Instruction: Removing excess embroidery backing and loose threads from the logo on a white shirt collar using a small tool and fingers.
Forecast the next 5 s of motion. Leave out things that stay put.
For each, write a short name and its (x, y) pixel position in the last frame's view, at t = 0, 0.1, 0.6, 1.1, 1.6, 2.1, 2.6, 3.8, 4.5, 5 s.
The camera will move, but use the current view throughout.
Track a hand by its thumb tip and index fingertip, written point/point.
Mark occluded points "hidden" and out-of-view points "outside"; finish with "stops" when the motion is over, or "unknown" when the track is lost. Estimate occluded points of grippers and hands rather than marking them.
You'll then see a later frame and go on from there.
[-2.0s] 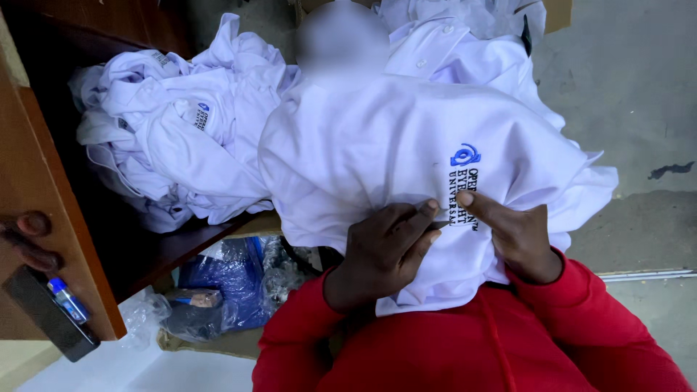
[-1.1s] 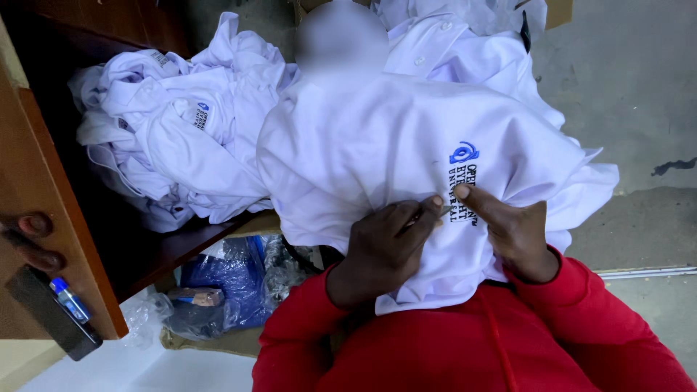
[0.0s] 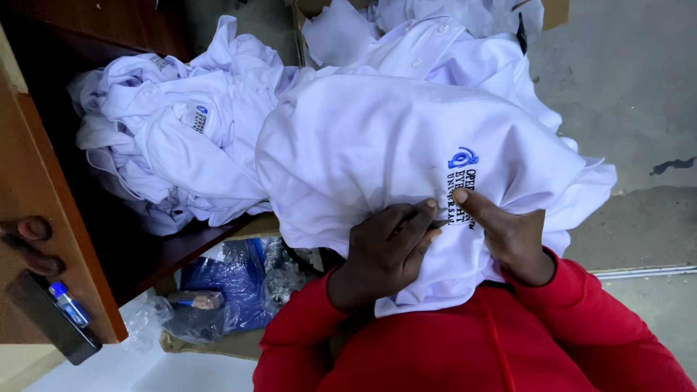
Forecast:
right hand: (468, 190)/(460, 178) (470, 189)/(459, 178) (467, 193)/(454, 181) (475, 195)/(466, 177) (461, 193)/(465, 171) (466, 196)/(465, 183) (463, 206)/(467, 186) (476, 197)/(472, 169) (465, 195)/(470, 178) (466, 194)/(467, 177)

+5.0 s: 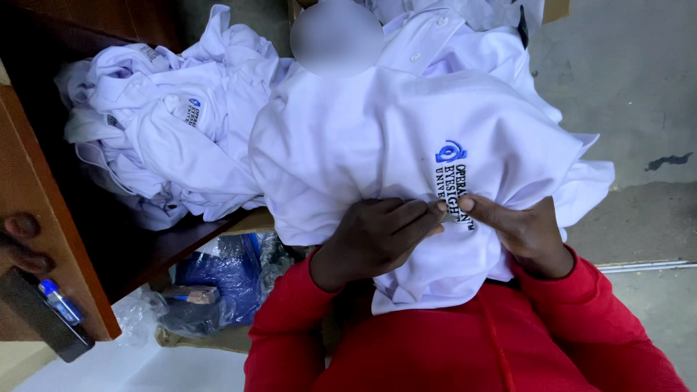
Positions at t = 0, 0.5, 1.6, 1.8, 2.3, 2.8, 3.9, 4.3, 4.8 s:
small thread snips: (443, 218) (448, 218) (434, 234) (442, 237) (447, 229) (447, 222) (440, 229) (440, 222) (438, 218)
left hand: (433, 225)/(446, 211) (436, 228)/(447, 211) (436, 242)/(438, 215) (443, 243)/(444, 216) (437, 240)/(442, 219) (438, 234)/(442, 214) (440, 236)/(442, 209) (435, 232)/(442, 212) (436, 225)/(439, 205)
right hand: (465, 191)/(466, 173) (470, 191)/(471, 172) (483, 191)/(478, 174) (478, 189)/(471, 170) (473, 193)/(467, 174) (475, 192)/(470, 175) (474, 193)/(467, 179) (467, 193)/(464, 176) (467, 194)/(467, 176)

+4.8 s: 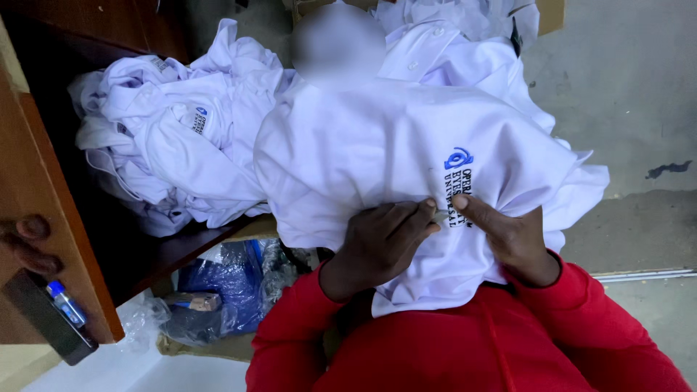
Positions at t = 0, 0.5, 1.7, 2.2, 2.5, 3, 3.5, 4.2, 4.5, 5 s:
small thread snips: (437, 218) (438, 219) (434, 248) (433, 235) (432, 236) (437, 230) (422, 236) (426, 246) (442, 235) (442, 231)
left hand: (435, 225)/(438, 205) (433, 227)/(436, 207) (449, 262)/(437, 224) (431, 250)/(425, 219) (430, 253)/(426, 221) (436, 244)/(437, 221) (417, 249)/(409, 226) (426, 261)/(423, 225) (442, 241)/(446, 214) (439, 238)/(444, 214)
right hand: (465, 196)/(465, 179) (464, 198)/(464, 179) (472, 179)/(475, 141) (452, 196)/(460, 159) (456, 195)/(460, 167) (465, 193)/(469, 158) (481, 234)/(483, 198) (470, 220)/(475, 181) (460, 203)/(465, 161) (461, 200)/(464, 166)

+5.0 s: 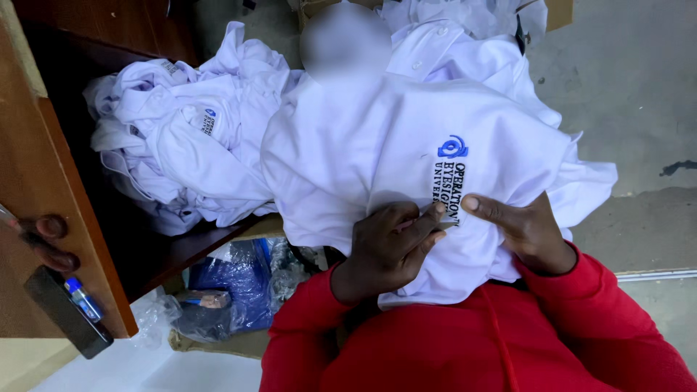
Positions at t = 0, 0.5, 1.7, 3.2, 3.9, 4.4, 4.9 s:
small thread snips: (442, 225) (443, 227) (441, 226) (437, 214) (437, 210) (440, 220) (335, 193)
left hand: (440, 233)/(444, 209) (437, 233)/(445, 211) (433, 229)/(441, 211) (434, 220)/(444, 204) (428, 218)/(442, 203) (437, 239)/(446, 204) (357, 190)/(347, 144)

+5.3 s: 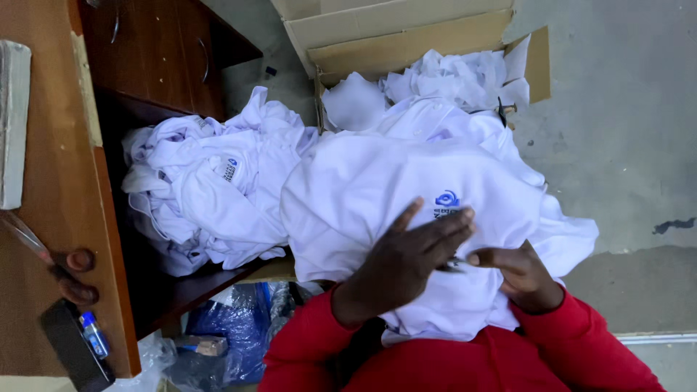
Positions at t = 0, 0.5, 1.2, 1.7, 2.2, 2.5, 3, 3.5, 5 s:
white polo shirt with embroidered logo: (419, 218) (418, 220) (420, 223) (420, 225) (418, 225) (420, 228) (424, 219) (386, 225) (205, 192)
small thread snips: (446, 266) (409, 284) (441, 235) (442, 237) (436, 231) (443, 229) (433, 229) (345, 180) (360, 239)
left hand: (442, 250)/(471, 229) (429, 264)/(438, 271) (444, 242)/(446, 209) (444, 242)/(450, 215) (434, 237)/(439, 228) (440, 237)/(442, 228) (437, 235)/(432, 213) (354, 177)/(371, 160) (386, 251)/(370, 210)
right hand: (471, 253)/(466, 205) (469, 256)/(464, 204) (468, 256)/(464, 207) (469, 259)/(464, 212) (471, 264)/(468, 227) (472, 262)/(469, 220) (529, 284)/(515, 252) (451, 242)/(465, 175) (485, 248)/(455, 236)

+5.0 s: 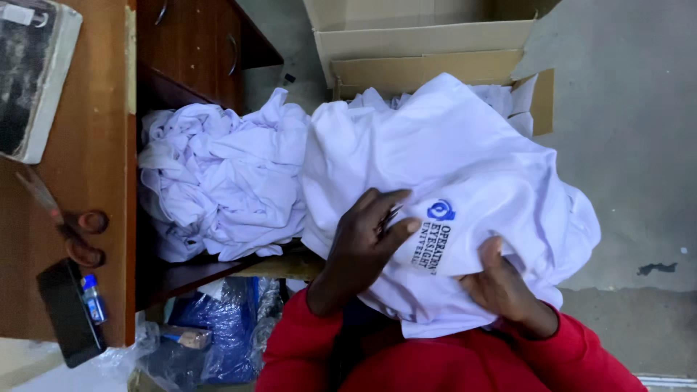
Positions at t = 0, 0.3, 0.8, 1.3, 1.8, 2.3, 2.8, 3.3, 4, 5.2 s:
white polo shirt with embroidered logo: (446, 207) (464, 209) (455, 216) (440, 204) (436, 195) (438, 200) (437, 197) (437, 198) (439, 193) (438, 192)
small thread snips: (388, 219) (426, 273) (359, 223) (366, 177) (427, 202) (442, 212) (451, 225) (455, 222) (453, 223) (448, 225)
left hand: (414, 228)/(398, 195) (443, 266)/(428, 256) (382, 213)/(390, 200) (365, 188)/(371, 146) (436, 203)/(425, 168) (446, 231)/(439, 200) (453, 235)/(449, 212) (456, 236)/(451, 213) (455, 234)/(455, 212) (451, 230)/(452, 214)
right hand: (490, 251)/(460, 241) (560, 244)/(566, 244) (543, 212)/(533, 235) (491, 240)/(488, 220) (484, 208)/(462, 173) (485, 235)/(486, 188) (490, 239)/(486, 195) (490, 242)/(484, 199) (482, 235)/(478, 189) (486, 237)/(477, 194)

